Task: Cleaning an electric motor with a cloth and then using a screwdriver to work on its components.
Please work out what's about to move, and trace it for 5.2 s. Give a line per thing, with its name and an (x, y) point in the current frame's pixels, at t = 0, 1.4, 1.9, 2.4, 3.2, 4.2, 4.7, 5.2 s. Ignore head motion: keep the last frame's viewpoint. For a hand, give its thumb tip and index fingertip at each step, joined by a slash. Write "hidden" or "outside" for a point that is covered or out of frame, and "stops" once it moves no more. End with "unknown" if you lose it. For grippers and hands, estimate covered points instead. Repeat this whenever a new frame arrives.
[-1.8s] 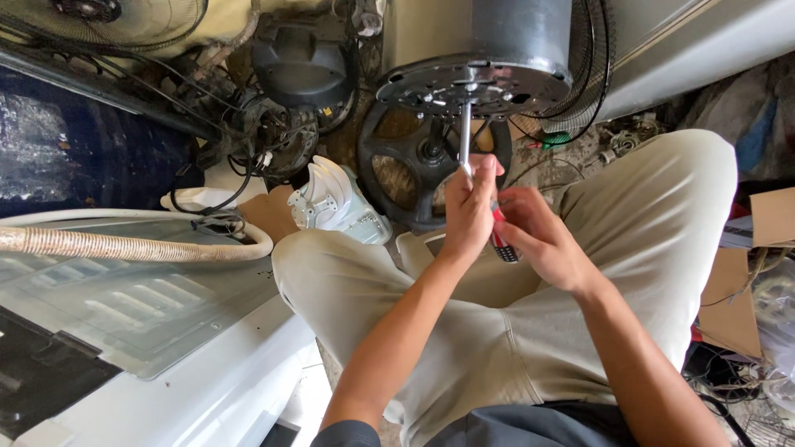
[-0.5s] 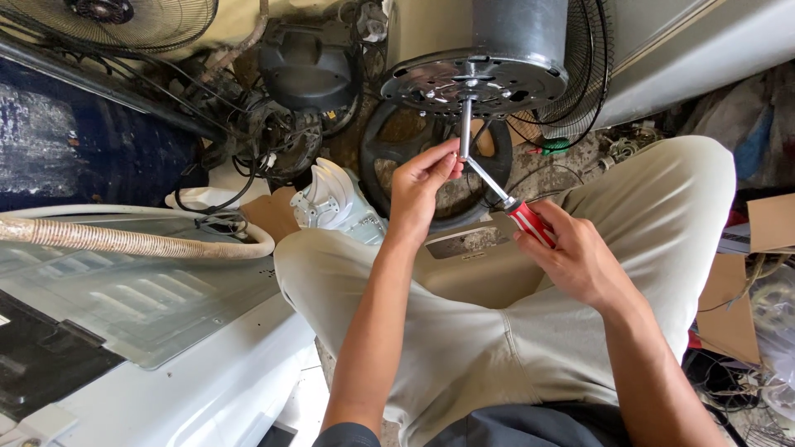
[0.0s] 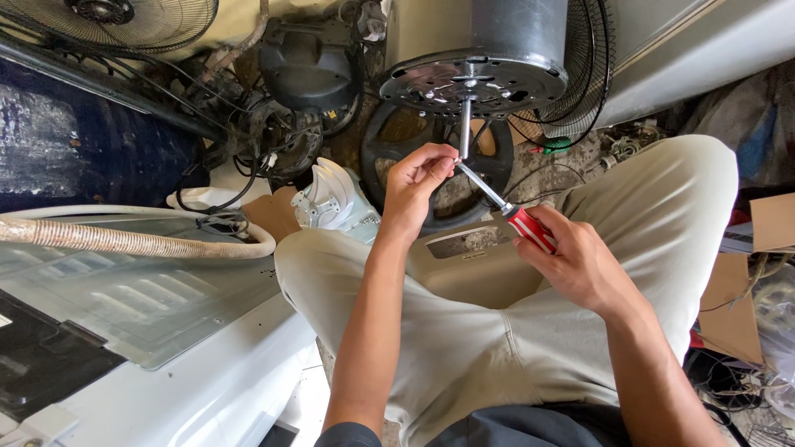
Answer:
screwdriver with red stars-and-stripes handle: (515, 216) (519, 216) (513, 219) (504, 222) (494, 212) (497, 207) stops
left hand: (451, 161)/(457, 155) (461, 163)/(464, 159) (459, 160)/(466, 150) (486, 147)/(499, 140) (494, 124)/(512, 133) (494, 118)/(513, 125) (484, 126)/(491, 115) (487, 121)/(490, 101)
right hand: (517, 245)/(525, 236) (527, 243)/(530, 211) (515, 238)/(507, 238) (501, 245)/(495, 227) (484, 234)/(482, 215) (491, 225)/(485, 212) (512, 221)/(482, 208) (506, 225)/(484, 214)

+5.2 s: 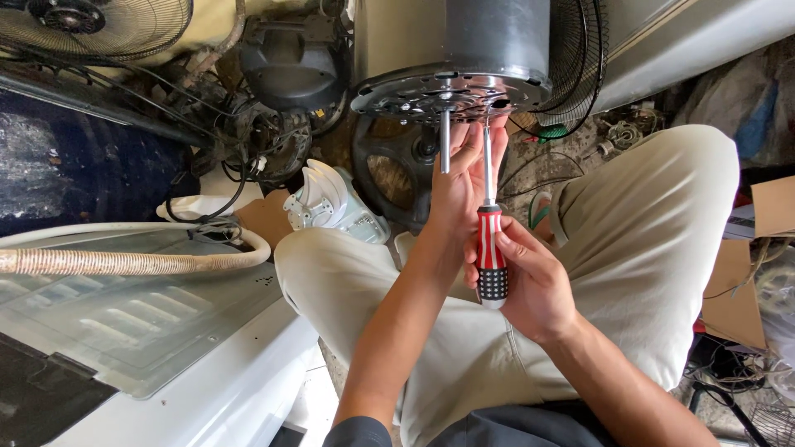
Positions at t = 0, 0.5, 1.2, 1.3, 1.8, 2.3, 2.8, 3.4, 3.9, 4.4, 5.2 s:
right hand: (499, 238)/(476, 226) (498, 238)/(491, 223) (514, 231)/(510, 216) (513, 232)/(510, 215) (519, 224)/(485, 219) (527, 219)/(487, 220) (498, 232)/(481, 226) (503, 226)/(486, 228) (494, 227)/(482, 226) (500, 225)/(479, 226) (513, 221)/(477, 229)

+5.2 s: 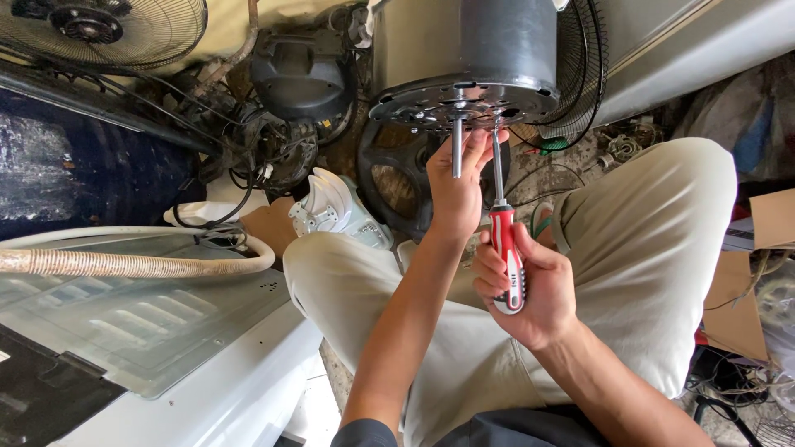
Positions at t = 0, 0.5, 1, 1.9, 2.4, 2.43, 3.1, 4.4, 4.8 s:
screwdriver with red stars-and-stripes handle: (502, 217) (495, 219) (505, 218) (506, 218) (506, 219) (505, 220) (506, 219) (502, 211) (519, 206)
left hand: (482, 134)/(487, 126) (482, 134)/(489, 130) (487, 138)/(481, 123) (488, 139)/(485, 129) (482, 138)/(477, 129) (480, 138)/(476, 129) (468, 143)/(466, 131) (480, 129)/(470, 125) (474, 134)/(471, 134)
right hand: (517, 225)/(482, 234) (508, 231)/(478, 234) (513, 234)/(488, 227) (513, 234)/(493, 230) (512, 233)/(491, 229) (512, 233)/(492, 230) (510, 235)/(491, 230) (486, 237)/(510, 216) (501, 232)/(531, 210)

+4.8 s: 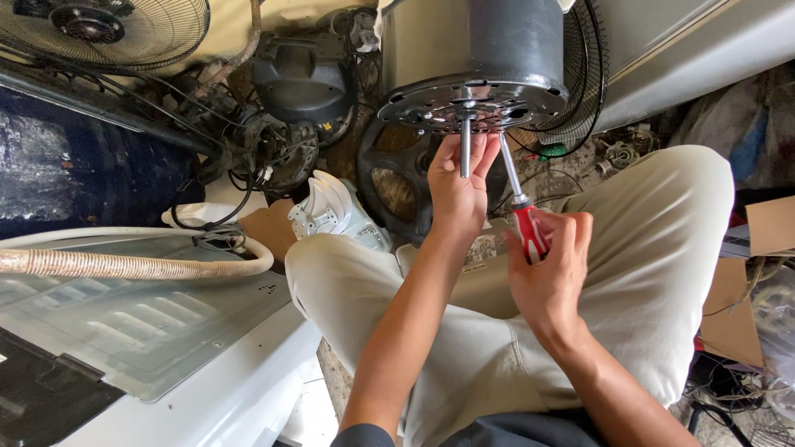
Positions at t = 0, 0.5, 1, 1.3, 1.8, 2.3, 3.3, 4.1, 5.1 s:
screwdriver with red stars-and-stripes handle: (523, 210) (505, 215) (522, 219) (548, 160) (540, 153) (535, 157) (536, 154) (492, 222) (490, 221)
right hand: (505, 235)/(536, 214) (505, 232)/(498, 220) (499, 236)/(514, 218) (527, 141)/(516, 139) (494, 145)/(503, 144) (489, 150)/(504, 157) (490, 146)/(507, 154) (488, 217)/(473, 208) (491, 233)/(486, 197)

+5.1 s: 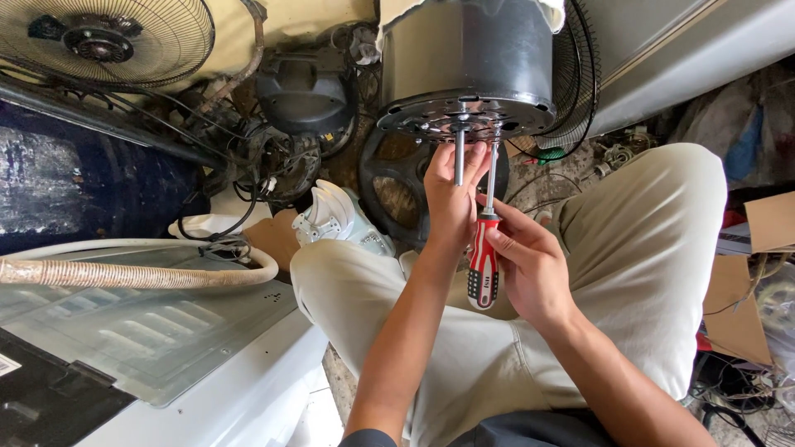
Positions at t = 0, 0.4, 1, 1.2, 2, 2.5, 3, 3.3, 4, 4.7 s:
screwdriver with red stars-and-stripes handle: (488, 222) (487, 212) (498, 218) (499, 218) (495, 216) (501, 215) (501, 216) (503, 213) (512, 218) (518, 157)
left hand: (483, 145)/(473, 141) (494, 155)/(480, 143) (493, 152)/(480, 141) (492, 151)/(479, 140) (488, 144)/(482, 137) (496, 149)/(483, 139) (502, 149)/(484, 138) (492, 140)/(482, 138) (481, 143)/(477, 140) (483, 138)/(479, 136)
right hand: (489, 234)/(484, 200) (487, 219)/(500, 193) (473, 242)/(486, 223) (501, 241)/(484, 227) (497, 236)/(497, 219) (500, 237)/(494, 220) (498, 235)/(492, 222) (485, 234)/(506, 220) (493, 237)/(517, 218) (506, 134)/(498, 125)

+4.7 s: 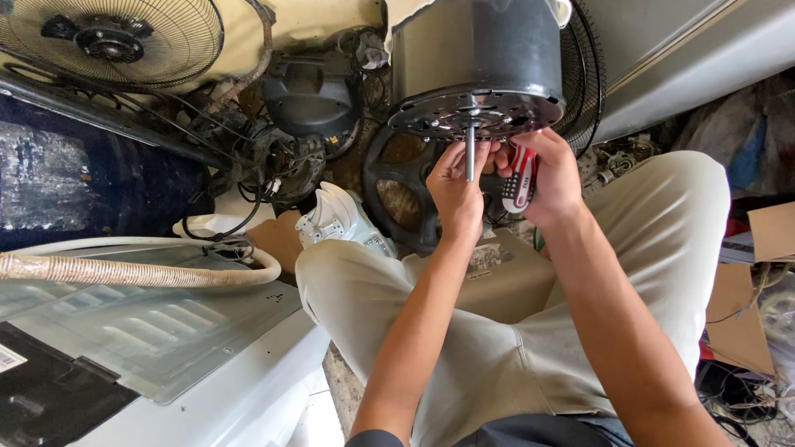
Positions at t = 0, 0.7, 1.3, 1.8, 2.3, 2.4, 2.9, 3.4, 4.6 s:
screwdriver with red stars-and-stripes handle: (524, 161) (529, 158) (525, 153) (537, 153) (530, 162) (528, 162) (530, 166) (534, 165) (543, 146)
left hand: (490, 142)/(486, 140) (482, 150)/(480, 146) (485, 147)/(478, 143) (482, 146)/(474, 143) (484, 149)/(476, 143) (482, 148)/(476, 141) (483, 152)/(477, 145) (481, 150)/(476, 143) (431, 150)/(428, 136)
right hand: (512, 138)/(504, 130) (515, 135)/(504, 118) (516, 123)/(497, 111) (518, 126)/(505, 113) (515, 135)/(510, 120) (513, 133)/(508, 120) (514, 146)/(513, 131) (514, 146)/(512, 128) (501, 146)/(520, 135)

